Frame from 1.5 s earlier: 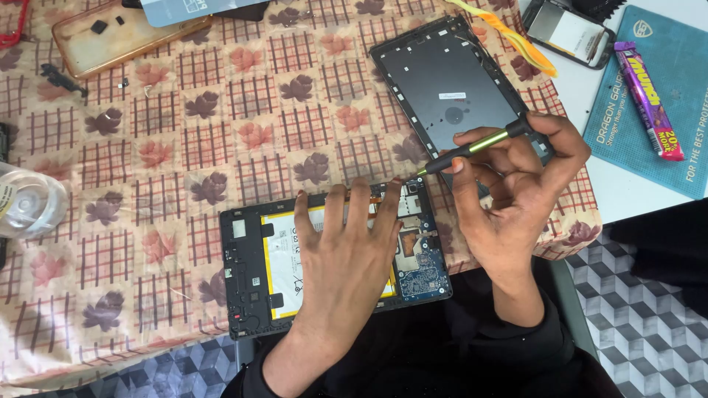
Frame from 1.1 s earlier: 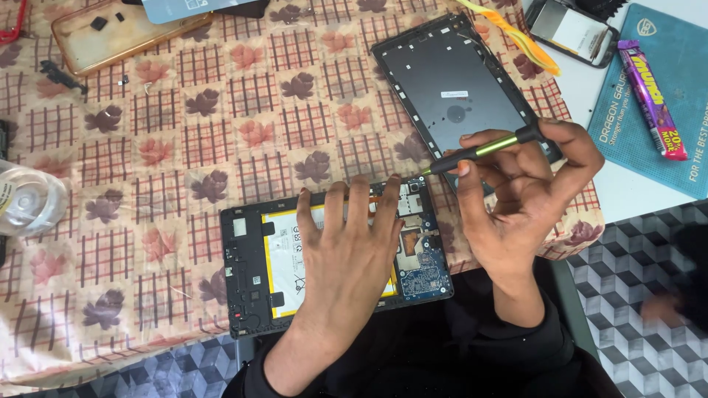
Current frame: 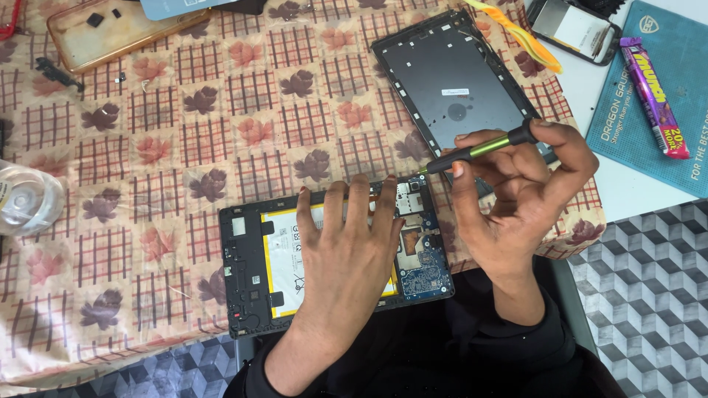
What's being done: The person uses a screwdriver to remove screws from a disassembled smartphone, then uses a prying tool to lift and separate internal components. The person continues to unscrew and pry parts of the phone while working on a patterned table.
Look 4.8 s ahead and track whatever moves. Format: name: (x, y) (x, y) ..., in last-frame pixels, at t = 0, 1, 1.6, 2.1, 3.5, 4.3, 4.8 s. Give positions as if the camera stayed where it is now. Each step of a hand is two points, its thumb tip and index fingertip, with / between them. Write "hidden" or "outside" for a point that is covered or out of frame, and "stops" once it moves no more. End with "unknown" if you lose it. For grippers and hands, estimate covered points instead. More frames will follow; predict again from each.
green and black screwdriver: (476, 150) (474, 152) (425, 160) (438, 146) (432, 153) (424, 162) (450, 153)
left hand: (398, 223)/(383, 185) (398, 222)/(387, 184) (395, 229)/(381, 194) (430, 324)/(394, 242) (376, 275)/(391, 240) (383, 276)/(390, 238) (376, 277)/(393, 236)
right hand: (463, 161)/(534, 134) (461, 164)/(532, 137) (422, 169)/(455, 134) (401, 154)/(464, 109) (407, 165)/(469, 127) (407, 167)/(464, 125) (446, 168)/(511, 130)

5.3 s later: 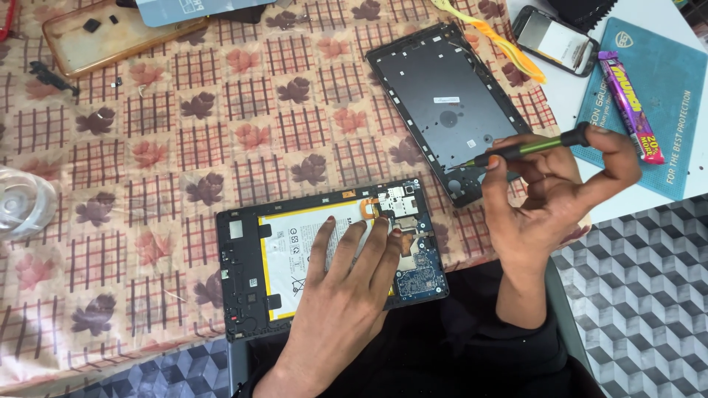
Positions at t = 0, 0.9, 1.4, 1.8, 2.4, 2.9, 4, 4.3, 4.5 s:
green and black screwdriver: (520, 149) (519, 148) (451, 164) (447, 167) (444, 168) (445, 169) (495, 191) (505, 208) (502, 209)
left hand: (374, 280)/(389, 238) (377, 297)/(398, 238) (383, 297)/(389, 246) (382, 289)/(391, 243) (396, 313)/(390, 229) (414, 315)/(390, 230) (427, 333)/(387, 223) (421, 332)/(387, 224) (426, 332)/(390, 210)
right hand: (497, 155)/(579, 145) (498, 152)/(590, 147) (432, 172)/(513, 146) (430, 176)/(510, 148) (425, 176)/(499, 151) (425, 180)/(501, 155) (478, 192)/(572, 180) (478, 211)/(561, 188) (477, 214)/(524, 193)

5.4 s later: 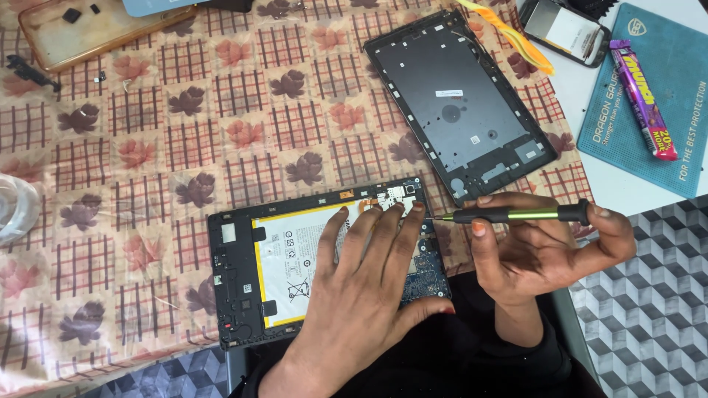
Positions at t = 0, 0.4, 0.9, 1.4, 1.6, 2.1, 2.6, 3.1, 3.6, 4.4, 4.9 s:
green and black screwdriver: (507, 214) (514, 213) (510, 219) (509, 220) (511, 220) (507, 222) (508, 212) (500, 212) (497, 213) (467, 201) (457, 209)
left hand: (450, 310)/(411, 216) (421, 257)/(402, 238) (417, 257)/(406, 246) (417, 256)/(407, 245) (416, 256)/(405, 245) (417, 257)/(404, 242) (434, 260)/(405, 218) (417, 253)/(401, 221) (415, 253)/(404, 220) stops
right hand: (478, 221)/(502, 208) (494, 224)/(593, 184) (489, 230)/(587, 191) (487, 231)/(583, 194) (490, 229)/(589, 197) (485, 231)/(587, 195) (486, 214)/(578, 208) (480, 211)/(572, 196) (478, 214)/(571, 213) (428, 213)/(529, 167) (436, 225)/(485, 190)

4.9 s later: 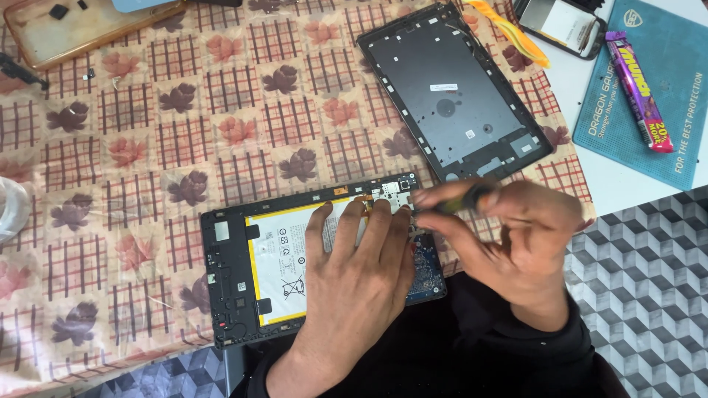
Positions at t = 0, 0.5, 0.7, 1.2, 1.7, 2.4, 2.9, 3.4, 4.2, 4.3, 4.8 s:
green and black screwdriver: (451, 205) (458, 193) (455, 199) (433, 161) (419, 158) (420, 158) (418, 157) (417, 157) (379, 165) (388, 161) (378, 164)
left hand: (407, 246)/(394, 217) (406, 248)/(396, 217) (387, 254)/(367, 204) (384, 248)/(362, 204) stops
right hand: (431, 221)/(479, 184) (431, 214)/(500, 175) (447, 219)/(502, 183) (422, 176)/(487, 133) (410, 179)/(468, 131) (408, 175)/(468, 130) (407, 173)/(466, 129) (403, 172)/(461, 124) (372, 179)/(394, 150) (356, 165)/(414, 128) (358, 173)/(400, 140)

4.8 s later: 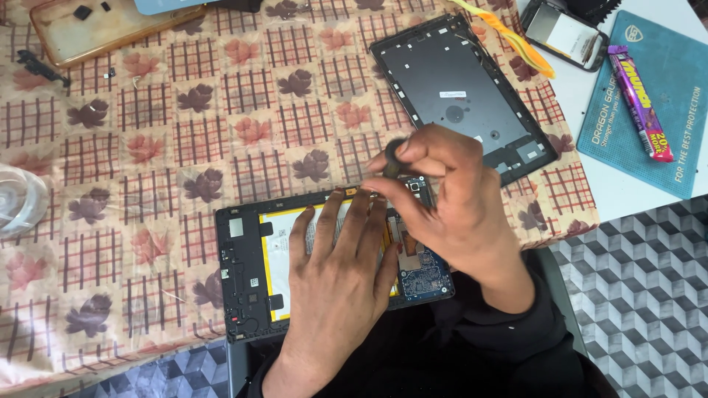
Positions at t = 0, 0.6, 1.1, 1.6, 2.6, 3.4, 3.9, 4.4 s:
green and black screwdriver: (392, 165) (404, 164) (409, 158) (406, 185) (564, 128) (541, 127) stops
left hand: (392, 245)/(372, 202) (392, 245)/(372, 203) (390, 246)/(372, 205) (389, 245)/(371, 206) (414, 314)/(398, 255) (418, 329)/(395, 259) (414, 316)/(374, 267) (408, 318)/(376, 285)
right hand: (371, 174)/(415, 141) (390, 173)/(436, 140) (395, 164)/(441, 132) (378, 200)/(425, 170) (533, 135)/(641, 117) (516, 140)/(618, 114) (526, 138)/(624, 114) (527, 136)/(625, 115)

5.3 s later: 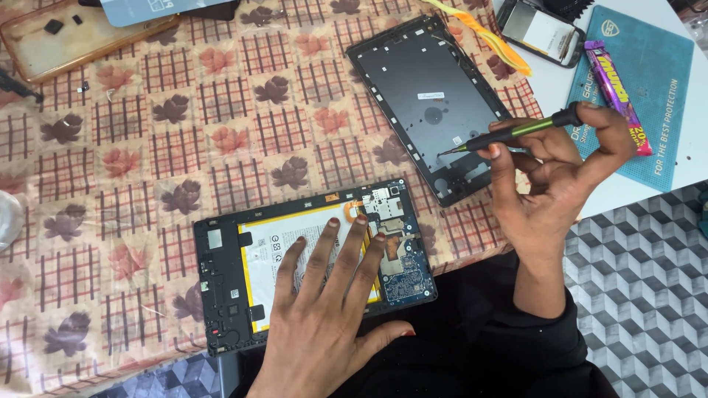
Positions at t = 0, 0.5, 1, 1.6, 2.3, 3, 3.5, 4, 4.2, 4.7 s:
green and black screwdriver: (511, 133) (482, 173) (448, 174) (443, 175) (434, 181) (398, 176) (400, 188) (411, 199) (423, 170) (435, 176)
left hand: (414, 336)/(378, 242) (418, 319)/(391, 243) (416, 319)/(389, 245) (416, 319)/(389, 244) (417, 319)/(391, 244) (416, 319)/(388, 244) (369, 343)/(350, 280) (254, 329)/(227, 296) (259, 346)/(229, 294) (322, 340)/(311, 270)
right hand: (501, 143)/(586, 121) (471, 173)/(564, 149) (432, 185)/(515, 152) (429, 187)/(507, 154) (421, 189)/(489, 155) (396, 192)/(432, 160) (371, 201)/(417, 163) (388, 206)/(429, 169) (411, 178)/(457, 152) (408, 183)/(478, 149)

